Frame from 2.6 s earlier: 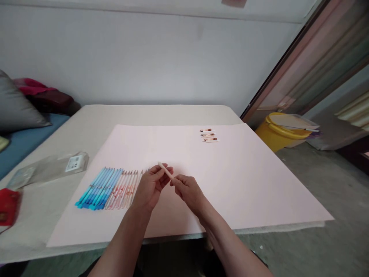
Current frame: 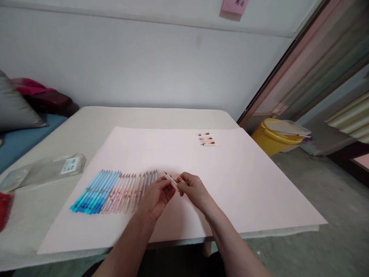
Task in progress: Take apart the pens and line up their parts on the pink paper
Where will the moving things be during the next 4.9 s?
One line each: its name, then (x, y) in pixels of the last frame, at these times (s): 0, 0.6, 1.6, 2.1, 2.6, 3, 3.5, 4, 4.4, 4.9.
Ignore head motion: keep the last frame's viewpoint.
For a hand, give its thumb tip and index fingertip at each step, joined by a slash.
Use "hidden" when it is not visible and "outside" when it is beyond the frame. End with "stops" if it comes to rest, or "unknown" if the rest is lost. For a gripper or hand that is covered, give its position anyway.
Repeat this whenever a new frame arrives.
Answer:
peach pen with brown end: (172, 182) (173, 186) (172, 183) (176, 180) (205, 155) (209, 147) stops
left hand: (171, 180)/(170, 178) (174, 183)/(172, 182) (181, 184)/(179, 185) (181, 185)/(181, 182) (174, 180)/(172, 177) (175, 179)/(174, 176) (175, 179)/(174, 176) (173, 178)/(172, 175) stops
right hand: (180, 185)/(178, 185) (181, 180)/(180, 185) (177, 188)/(173, 184) (178, 185)/(174, 181) (206, 156)/(203, 154) (210, 149)/(208, 147) (215, 151)/(211, 148) (209, 149)/(211, 148) (208, 150)/(210, 149) (209, 149)/(208, 146)

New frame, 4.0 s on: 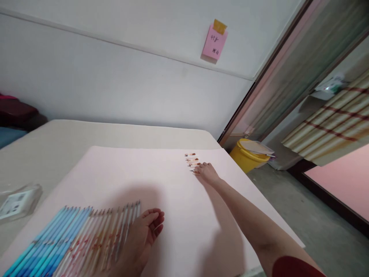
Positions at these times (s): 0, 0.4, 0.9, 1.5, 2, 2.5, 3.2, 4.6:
pale lavender pen: (138, 212) (138, 212) (138, 212) (138, 212) (138, 212) (138, 212) (138, 212) (153, 213)
left hand: (159, 214)/(158, 211) (159, 214)/(158, 210) (159, 213)/(157, 210) (157, 213)/(157, 209) (157, 212)/(157, 208) (167, 234)/(171, 237) (138, 226)/(139, 230) (156, 213)/(155, 212)
right hand: (196, 172)/(198, 171) (195, 173)/(197, 172) (196, 172)/(195, 169) (204, 175)/(204, 175) (200, 182)/(199, 182) (168, 221)/(169, 217) (172, 228)/(175, 219) (160, 226)/(159, 237)

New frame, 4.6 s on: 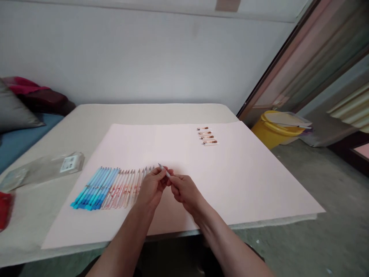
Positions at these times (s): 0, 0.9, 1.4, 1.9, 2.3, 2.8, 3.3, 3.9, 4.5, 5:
left hand: (168, 169)/(167, 169) (166, 170)/(166, 168) (166, 169)/(167, 166) (166, 170)/(167, 169) (164, 169)/(165, 168) (164, 169)/(167, 168) (164, 169)/(164, 171) (165, 170)/(167, 167) (151, 166)/(150, 165) (146, 164)/(145, 164)

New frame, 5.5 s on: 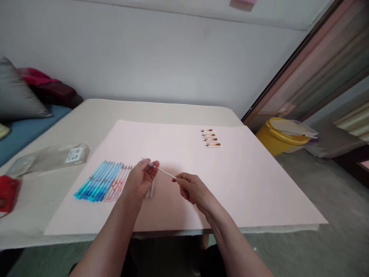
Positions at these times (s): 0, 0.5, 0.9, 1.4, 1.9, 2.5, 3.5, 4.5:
pale lavender pen: (161, 170) (167, 174) (172, 173) (175, 175) (174, 178) (180, 181) (178, 177) (213, 151)
left hand: (149, 160)/(148, 160) (157, 162)/(157, 163) (153, 162)/(153, 162) (175, 172)/(174, 172) (175, 174)/(173, 176) (183, 180)/(182, 181) (183, 179)/(180, 179) (179, 172)/(177, 171)
right hand: (178, 179)/(173, 182) (179, 177)/(177, 178) (187, 178)/(184, 175) (182, 176)/(180, 177) (181, 179)/(179, 182) (182, 176)/(177, 177) (183, 183)/(177, 180) (215, 152)/(211, 151)

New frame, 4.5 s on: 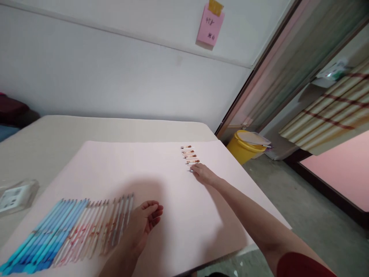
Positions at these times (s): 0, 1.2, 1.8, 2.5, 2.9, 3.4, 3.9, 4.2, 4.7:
pale lavender pen: (130, 211) (130, 211) (130, 211) (130, 211) (135, 208) (146, 206) (153, 213) (143, 210) (142, 211)
left hand: (158, 205)/(157, 203) (155, 207)/(154, 204) (155, 225)/(156, 229) (131, 215)/(130, 217) (134, 217)/(132, 220) (145, 209)/(143, 218) (141, 202)/(144, 197) (141, 202)/(140, 202) (142, 203)/(140, 202)
right hand: (195, 172)/(191, 170) (190, 194)/(185, 192) (164, 210)/(163, 208) (171, 216)/(167, 215) (166, 215)/(165, 213) (160, 208)/(156, 204) (152, 208)/(148, 214) (145, 214)/(147, 226) (145, 215)/(144, 226)

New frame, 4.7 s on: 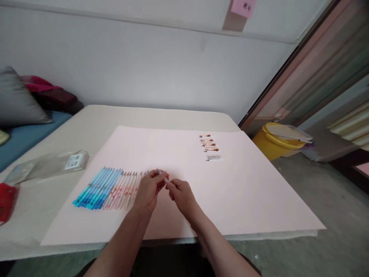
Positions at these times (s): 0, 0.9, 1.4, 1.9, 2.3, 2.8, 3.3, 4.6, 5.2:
pale lavender pen: (165, 179) (169, 177) (167, 178) (166, 178) (167, 177) (161, 176) (157, 174) (167, 180) (173, 185)
left hand: (166, 172)/(164, 172) (165, 172)/(165, 169) (165, 173)/(163, 168) (165, 171)/(164, 170) (166, 172)/(165, 170) (157, 170)/(154, 170) (147, 168)/(148, 169) (168, 178)/(165, 178) (174, 183)/(172, 182)
right hand: (168, 182)/(167, 191) (172, 183)/(170, 190) (171, 183)/(169, 190) (172, 183)/(170, 191) (172, 183)/(172, 192) (171, 184)/(170, 192) (173, 185)/(168, 187) (176, 186)/(168, 183) (184, 181)/(177, 177)

